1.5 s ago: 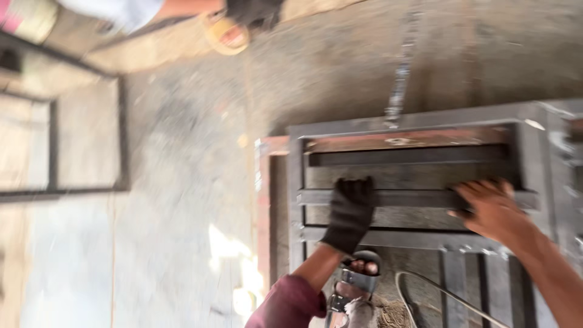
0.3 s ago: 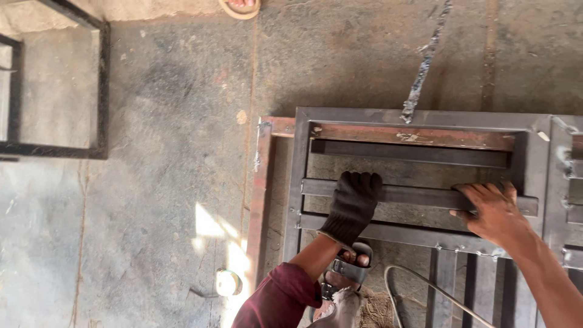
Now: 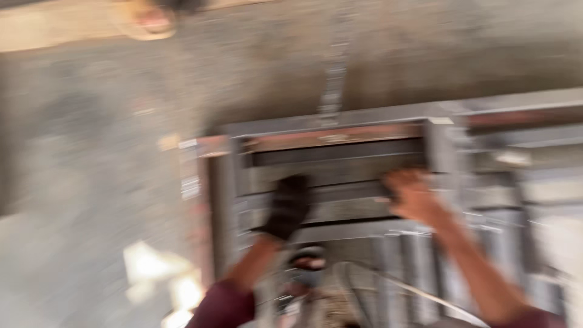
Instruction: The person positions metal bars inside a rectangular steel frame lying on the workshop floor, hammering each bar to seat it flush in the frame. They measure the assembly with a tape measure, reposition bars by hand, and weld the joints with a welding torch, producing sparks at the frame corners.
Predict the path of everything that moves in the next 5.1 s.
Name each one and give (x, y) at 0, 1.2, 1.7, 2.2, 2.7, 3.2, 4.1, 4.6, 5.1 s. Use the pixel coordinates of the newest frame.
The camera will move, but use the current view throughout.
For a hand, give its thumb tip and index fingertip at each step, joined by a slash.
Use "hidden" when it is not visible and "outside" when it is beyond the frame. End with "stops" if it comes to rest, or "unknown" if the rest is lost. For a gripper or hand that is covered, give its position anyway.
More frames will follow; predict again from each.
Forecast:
grey square steel bar: (339, 193) hidden hidden hidden (314, 191) (318, 196) (321, 200) (325, 201) (347, 189)
small sledge hammer: (523, 187) (495, 195) (488, 195) (481, 207) (450, 222) (446, 226) (436, 234) (436, 230) (408, 182)
right hand: (384, 201)/(385, 175) (486, 208)/(496, 215) (478, 209)/(484, 220) (478, 229)/(476, 241) (442, 248)/(444, 259) (437, 246)/(445, 257) (429, 249)/(439, 256) (427, 242)/(437, 253) (416, 208)/(411, 198)

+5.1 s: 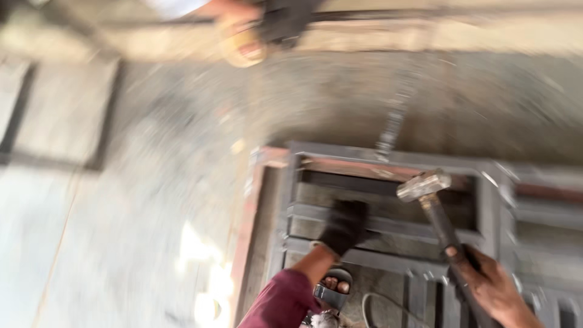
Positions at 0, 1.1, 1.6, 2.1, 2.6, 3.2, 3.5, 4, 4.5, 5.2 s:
small sledge hammer: (446, 235) (319, 213) (319, 211) (318, 214) (318, 212) (321, 210) (318, 210) (321, 211) (324, 206) (317, 186)
left hand: (378, 236)/(361, 212) (360, 191)/(366, 191) (363, 195)/(370, 196) (364, 196)/(370, 197) (366, 197)/(372, 198) (367, 198)/(372, 198) (370, 198)/(374, 198) (370, 201)/(374, 201) (371, 203)/(375, 203) (312, 247)/(305, 234)
right hand: (452, 262)/(447, 252) (345, 226)/(360, 212) (343, 227)/(359, 214) (339, 226)/(355, 210) (340, 227)/(355, 210) (340, 221)/(355, 205) (339, 222)/(355, 206) (340, 224)/(357, 208) (342, 222)/(358, 205) (335, 196)/(344, 176)

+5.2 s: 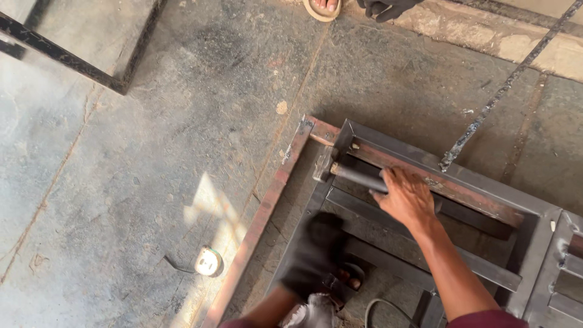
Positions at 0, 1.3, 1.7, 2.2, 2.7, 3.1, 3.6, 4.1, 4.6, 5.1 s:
grey square steel bar: (423, 239) (423, 239) (408, 242) (389, 235) stops
small sledge hammer: (366, 179) (379, 184) (379, 184) (379, 184) (379, 184) (380, 182) (477, 327) (426, 316) (434, 302) (431, 296)
green and white tape measure: (208, 262) outside outside outside outside outside outside stops
left hand: (338, 237)/(334, 222) (412, 297)/(407, 298) (395, 253)/(405, 220) (383, 245)/(389, 216) (362, 193)/(367, 167) (351, 183)/(364, 166) (457, 299)/(507, 293) (417, 263)/(417, 240) stops
right hand: (373, 193)/(389, 175) outside outside outside outside outside (430, 315)/(427, 315) (449, 323)/(428, 309) (451, 303)/(428, 290) (446, 300)/(424, 289)

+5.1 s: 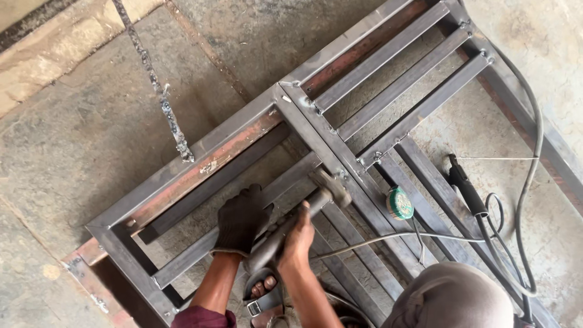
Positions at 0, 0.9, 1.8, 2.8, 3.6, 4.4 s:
small sledge hammer: (295, 221) (292, 223) (307, 230) (359, 151) (378, 148) (378, 148)
green and white tape measure: (400, 203) (400, 203) (400, 203) (400, 203) (396, 204) (337, 235)
left hand: (272, 205)/(256, 194) (272, 202)/(257, 194) (272, 200)/(257, 189) (274, 197)/(257, 189) (271, 205)/(253, 193) (324, 221)/(324, 227)
right hand: (308, 205)/(294, 217) (315, 200)/(302, 214) (325, 196)/(310, 207) (354, 162)/(371, 160) (377, 210)/(395, 182) (324, 237)/(318, 205)

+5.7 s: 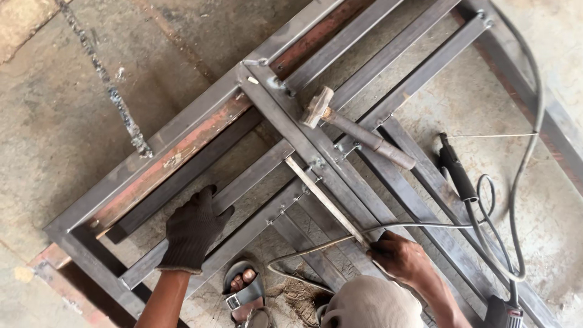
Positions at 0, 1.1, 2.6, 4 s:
small sledge hammer: (357, 132) (357, 132) (278, 220) (262, 213)
green and white tape measure: (384, 258) (392, 249) (374, 207) (374, 207)
right hand: (369, 254)/(371, 248) (380, 231)/(378, 218) (297, 200)/(283, 206) (283, 189)/(266, 201)

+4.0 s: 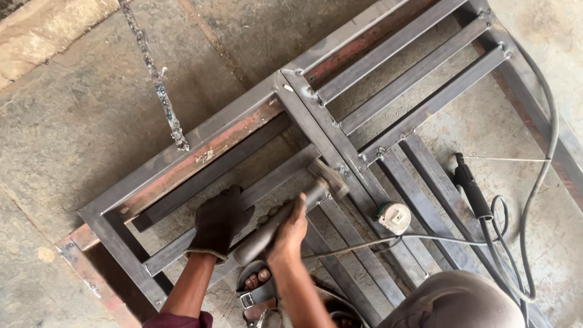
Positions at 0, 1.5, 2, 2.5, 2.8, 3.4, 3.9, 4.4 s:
small sledge hammer: (289, 214) (294, 222) (347, 176) (384, 151) stops
green and white tape measure: (394, 219) (394, 219) (394, 219) (394, 219) (389, 218) (325, 241) (383, 275) (401, 267)
left hand: (252, 207)/(239, 193) (253, 205)/(239, 189) (255, 204)/(240, 187) (256, 203)/(242, 185) (255, 203)/(237, 183) (322, 231)/(323, 244) (255, 198)/(263, 208) (249, 211)/(229, 189)
right hand: (306, 194)/(288, 205) (310, 197)/(291, 207) (338, 169)/(336, 188) (396, 166)/(407, 151) (382, 226)/(393, 193) (334, 245)/(331, 216) (375, 279)/(370, 266) (386, 265)/(393, 262)

